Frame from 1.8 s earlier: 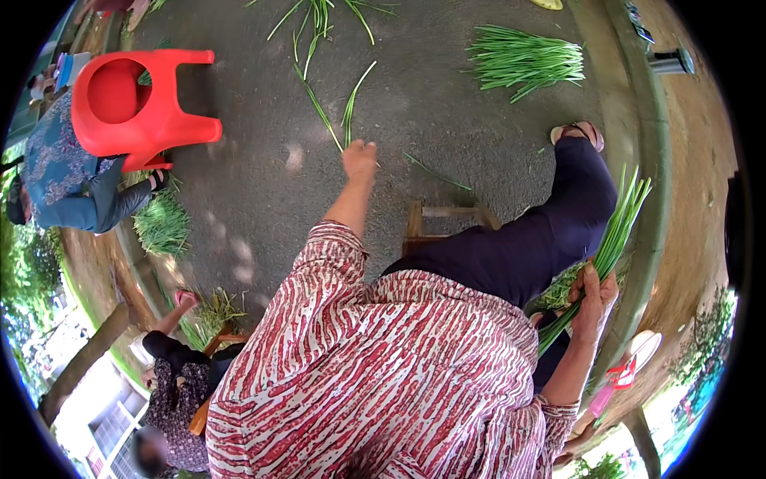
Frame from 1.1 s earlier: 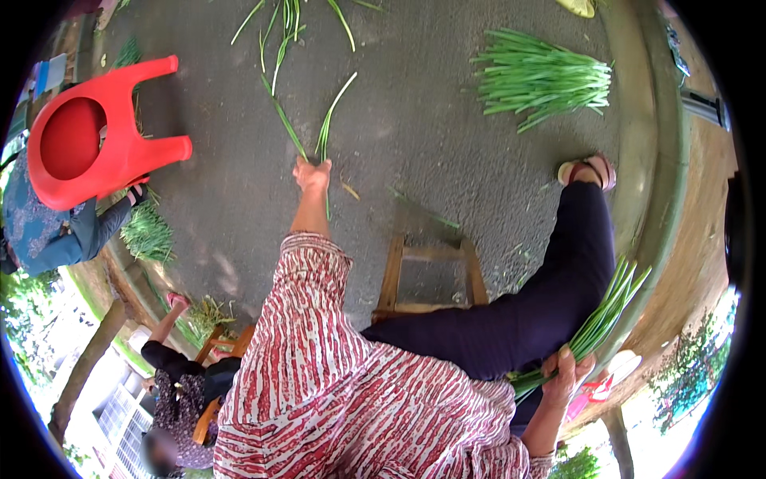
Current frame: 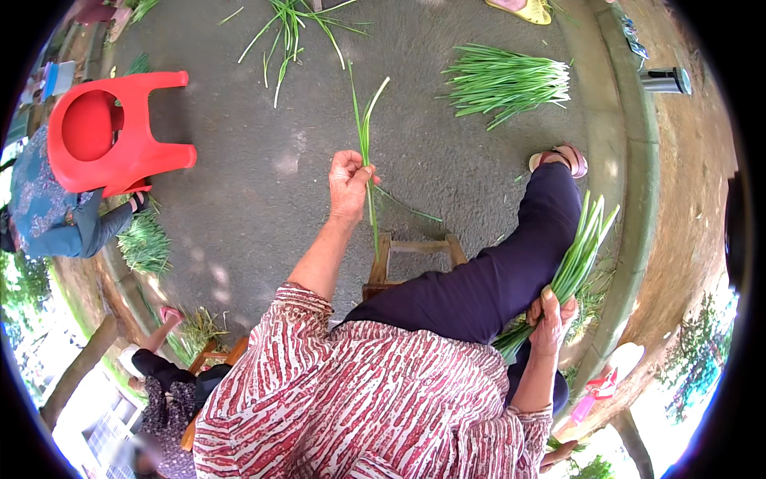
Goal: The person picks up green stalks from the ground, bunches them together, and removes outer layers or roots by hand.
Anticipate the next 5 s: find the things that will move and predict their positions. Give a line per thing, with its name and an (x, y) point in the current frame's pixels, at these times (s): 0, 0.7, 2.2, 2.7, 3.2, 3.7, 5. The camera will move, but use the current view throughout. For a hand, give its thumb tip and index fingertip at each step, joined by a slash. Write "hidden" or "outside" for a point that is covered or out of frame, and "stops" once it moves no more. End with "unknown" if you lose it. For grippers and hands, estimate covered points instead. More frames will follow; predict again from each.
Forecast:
bunch of trimmed green stalks: (565, 281) (555, 229) (571, 301) (570, 300) (555, 302) (552, 290) (557, 291)
handful of loose green stalks: (290, 20) (290, 20) (290, 20) (290, 20) outside outside (349, 39)
pair of thin green stalks: (365, 150) (307, 142) (258, 123) (260, 51) hidden hidden hidden
left hand: (370, 167)/(362, 159) (288, 136)/(289, 130) (252, 101)/(251, 106) (270, 56)/(264, 55) (337, 10)/outside (317, 21)/outside (334, 76)/(334, 54)
right hand: (549, 285)/(550, 298) (538, 234)/(539, 243) (540, 327)/(552, 308) (543, 275)/(550, 257) (542, 267)/(550, 246) (540, 259)/(548, 234) (534, 278)/(545, 241)

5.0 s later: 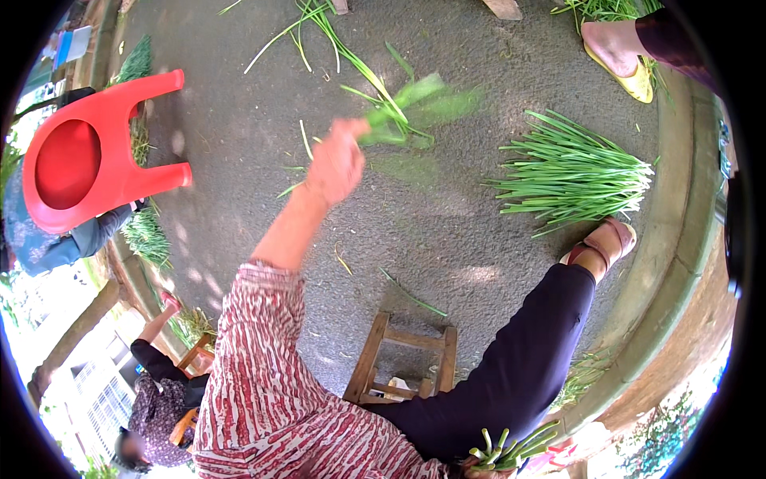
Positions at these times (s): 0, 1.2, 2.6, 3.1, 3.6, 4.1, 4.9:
bunch of trimmed green stalks: (509, 455) (512, 442) outside outside outside outside (504, 451)
handful of loose green stalks: (371, 122) (357, 147) (521, 421) outside (587, 426) (540, 315) (546, 403)
left hand: (351, 148)/(354, 120) (358, 165)/(351, 163) (588, 413)/(598, 385) outside (601, 413)/(602, 411) (538, 309)/(523, 284) (517, 462)/(536, 413)
right hand: (495, 439)/(524, 402) (472, 456)/(507, 415) (523, 478)/(522, 474) outside outside outside (484, 460)/(485, 454)

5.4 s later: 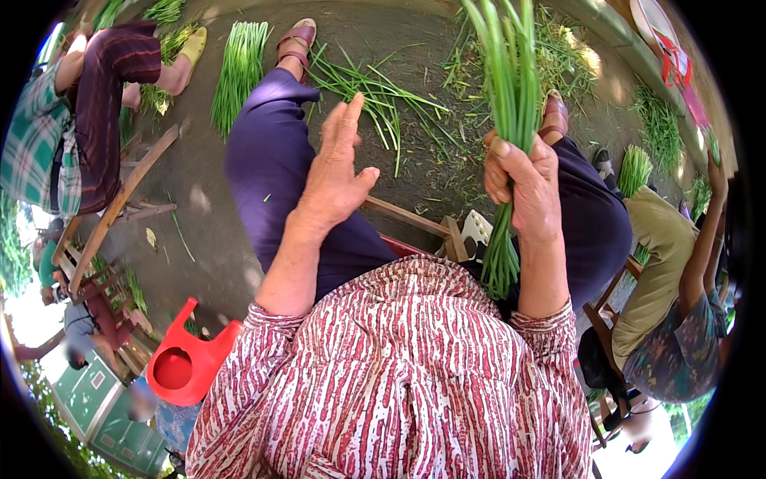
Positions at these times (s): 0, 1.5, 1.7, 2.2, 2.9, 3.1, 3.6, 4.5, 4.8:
bunch of trimmed green stalks: (515, 138) (275, 84) (278, 67) (272, 72) (347, 95) (344, 86) (357, 78) (300, 85) (260, 80)
single green stalk: hidden (424, 115) (424, 115) (409, 124) (401, 82) (392, 53) (378, 39) (350, 54) (282, 46)
left hand: (382, 164)/(362, 103) (231, 8)/(250, 17) (237, 6)/(255, 22) (251, 12)/(264, 27) (348, 21)/(371, 27) (346, 19)/(361, 34) (370, 20)/(378, 35) (214, 20)/(227, 21) (168, 42)/(183, 41)
right hand: (500, 138)/(493, 143) (456, 159)/(457, 155) (436, 148)/(440, 143) (428, 156)/(431, 154) (443, 148)/(448, 143) (449, 145)/(455, 139) (436, 145)/(443, 142) (458, 119)/(439, 133) (474, 122)/(471, 129)

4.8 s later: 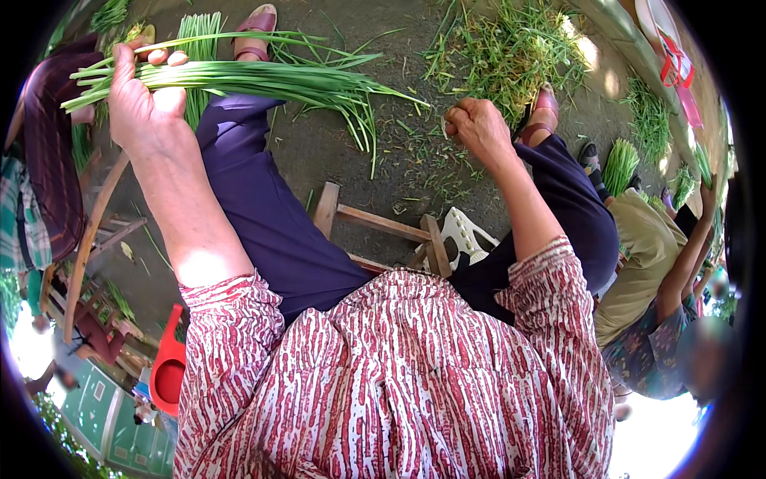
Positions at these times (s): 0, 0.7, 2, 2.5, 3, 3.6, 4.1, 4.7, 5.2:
bunch of trimmed green stalks: (221, 78) (146, 103) (209, 84) (271, 48) (378, 72) (381, 88) (397, 86) (383, 93) (391, 95)
single green stalk: (389, 92) (389, 92) outside (387, 52) (430, 73) (423, 85) (423, 92) (417, 90) (424, 95)
left hand: (118, 49)/(135, 46) (55, 113)/(79, 92) (165, 34)/(178, 31) (326, 16)/(326, 2) (432, 95)/(417, 92) (438, 101)/(424, 103) (438, 110)/(420, 113) (429, 97)/(425, 98) (436, 101)/(437, 106)
right hand: (455, 113)/(452, 119) (434, 127)/(430, 122) (552, 83)/(557, 102) (501, 93)/(528, 110) (473, 57)/(473, 45) (451, 46)/(448, 30) (460, 50)/(460, 46) (549, 8)/(525, 12) (462, 49)/(452, 19)

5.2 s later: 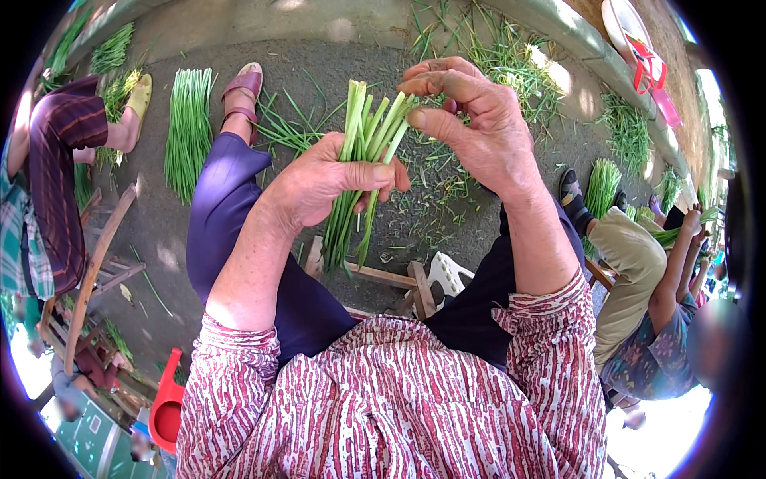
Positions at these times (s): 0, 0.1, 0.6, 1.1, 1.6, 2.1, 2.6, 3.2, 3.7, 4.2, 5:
bunch of trimmed green stalks: (357, 168) (360, 168) (324, 166) (196, 162) (192, 180) (228, 176) (221, 155) (338, 142) (331, 156) (313, 170) (297, 163)
single green stalk: hidden hidden hidden (345, 146) (345, 151) (368, 122) (383, 89) (382, 155) (367, 128) (329, 127) (312, 142)
left hand: (395, 172)/(400, 172) (398, 174)/(401, 172) (337, 116)/(345, 125) (169, 86)/(168, 100) (157, 108)/(175, 101) (222, 99)/(222, 113) (225, 95)/(231, 108) (376, 165)/(376, 154) (364, 145)/(364, 136) (295, 92)/(317, 97) (212, 77)/(227, 87)
right hand: (417, 118)/(407, 88) (413, 117)/(407, 90) (464, 55)/(445, 23) (393, 182)/(391, 173) (380, 167)/(382, 163) (435, 120)/(444, 129) (481, 116)/(491, 133) (436, 126)/(454, 142) (447, 84)/(433, 102) (371, 145)/(351, 141) (361, 175)/(356, 183)

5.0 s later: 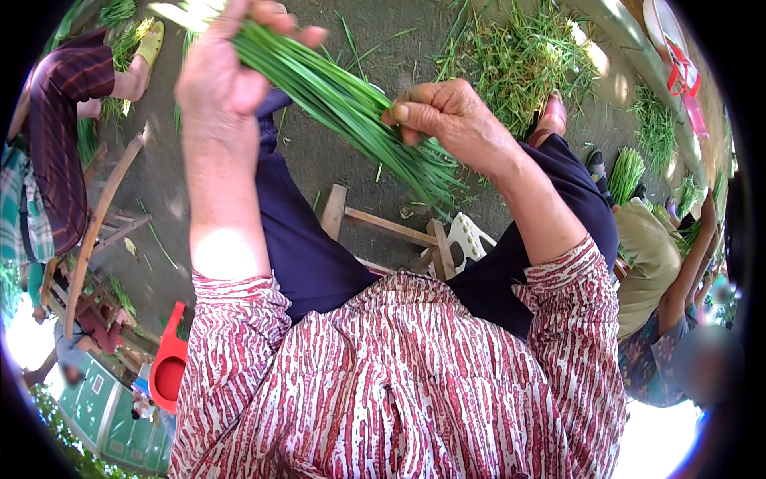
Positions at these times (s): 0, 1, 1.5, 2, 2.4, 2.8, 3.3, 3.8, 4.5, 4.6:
bunch of trimmed green stalks: (323, 93) (202, 97) (207, 94) (342, 71) (384, 83) (369, 73) (273, 86) (266, 86) (264, 93) (255, 96)
single green stalk: hidden (398, 136) (404, 118) (422, 112) (426, 74) (394, 93) (313, 44) (313, 44) (325, 39) (306, 38)
left hand: outside/(248, 8) (114, 49)/(121, 73) (167, 21)/(172, 32) (391, 55)/(389, 64) (436, 97)/(431, 89) (412, 67)/(407, 65) (192, 6)/(209, 8) (179, 13)/(193, 11) (162, 23)/(174, 21) (145, 35)/(158, 34)
right hand: (397, 112)/(389, 123) (395, 168)/(394, 166) (406, 140)/(403, 131) (432, 93)/(432, 102) (431, 72)/(434, 74) (447, 43)/(442, 49) (545, 29)/(519, 28) (552, 33)/(527, 34) (483, 94)/(478, 93) (483, 92)/(482, 95)

